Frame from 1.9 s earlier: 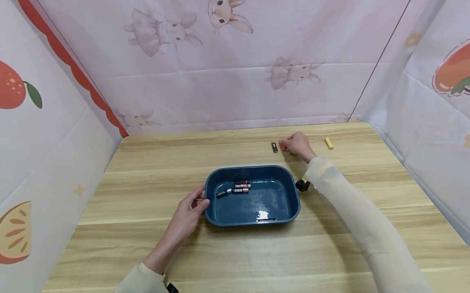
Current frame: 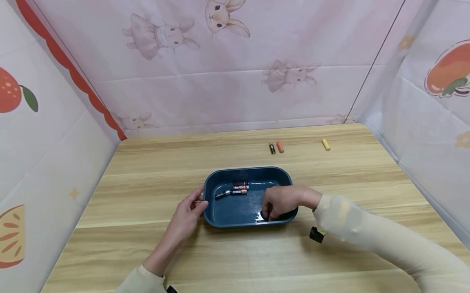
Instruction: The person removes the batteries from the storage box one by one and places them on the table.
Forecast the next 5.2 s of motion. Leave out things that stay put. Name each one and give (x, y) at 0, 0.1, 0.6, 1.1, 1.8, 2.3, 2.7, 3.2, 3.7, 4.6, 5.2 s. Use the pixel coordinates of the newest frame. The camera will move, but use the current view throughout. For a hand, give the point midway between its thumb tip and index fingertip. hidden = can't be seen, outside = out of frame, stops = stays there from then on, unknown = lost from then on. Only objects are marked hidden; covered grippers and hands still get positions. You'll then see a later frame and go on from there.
black battery: hidden hidden (259, 212) (258, 210) (263, 183) (281, 163) (306, 135) (310, 126) (301, 133) (289, 144) (289, 144)
right hand: (265, 219) (265, 219) (261, 213) (261, 210) (264, 183) (279, 161) (300, 130) (304, 121) (295, 132) (284, 146) (284, 145)

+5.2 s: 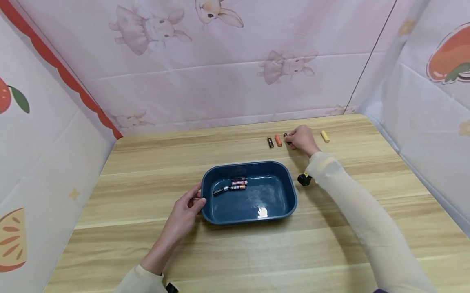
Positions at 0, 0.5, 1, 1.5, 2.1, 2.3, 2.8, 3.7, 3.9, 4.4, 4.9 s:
black and copper battery: (238, 188) (238, 188) (238, 188) (238, 188) (238, 188) (238, 188) (236, 188) (241, 192) (245, 190) (247, 183) (263, 153)
right hand: (282, 140) (282, 139) (284, 124) (258, 135) (243, 181) (240, 186) (233, 187) (237, 194) (242, 193) (245, 186) (259, 152)

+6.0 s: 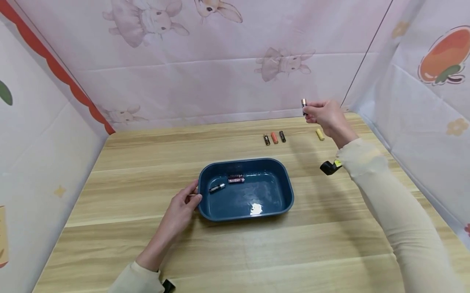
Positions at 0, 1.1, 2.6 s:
black and copper battery: (304, 107) (291, 135) (289, 136)
right hand: (298, 109) (286, 136) (286, 136)

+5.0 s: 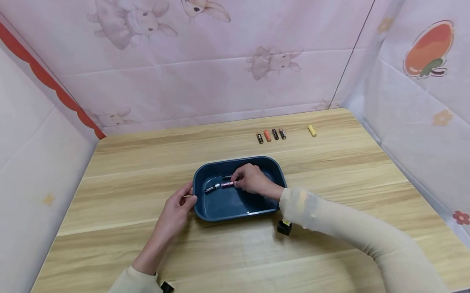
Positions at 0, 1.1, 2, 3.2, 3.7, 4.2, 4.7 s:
pink and silver battery: (229, 184) (234, 192) (237, 167) (303, 98) (296, 119) (292, 130) (289, 131)
right hand: (231, 184) (225, 189) (236, 172) (296, 99) (291, 120) (287, 130) (285, 132)

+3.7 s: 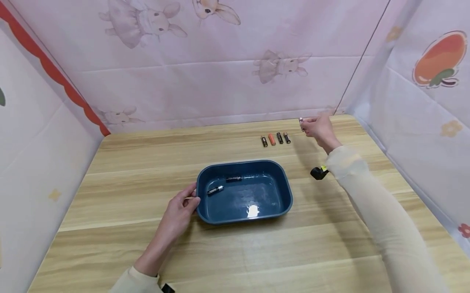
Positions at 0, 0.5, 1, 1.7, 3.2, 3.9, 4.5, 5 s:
pink and silver battery: (302, 124) (297, 134) stops
right hand: (297, 124) (293, 134) (290, 136) (289, 138) (291, 137) (275, 126) (237, 178) (232, 180)

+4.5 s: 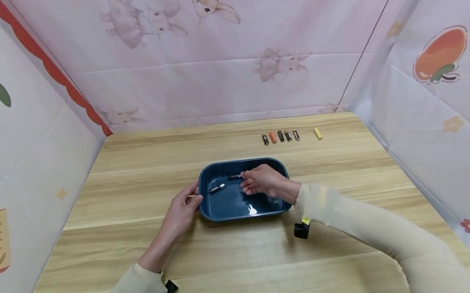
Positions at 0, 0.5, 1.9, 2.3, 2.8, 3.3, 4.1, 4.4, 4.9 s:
dark battery with red markings: (235, 177) (234, 176) (242, 179) (245, 173) (272, 122) (310, 88) (308, 127) (304, 133) (303, 134)
right hand: (238, 176) (233, 178) (241, 184) (243, 177) (267, 124) (302, 89) (303, 128) (300, 133) (298, 135)

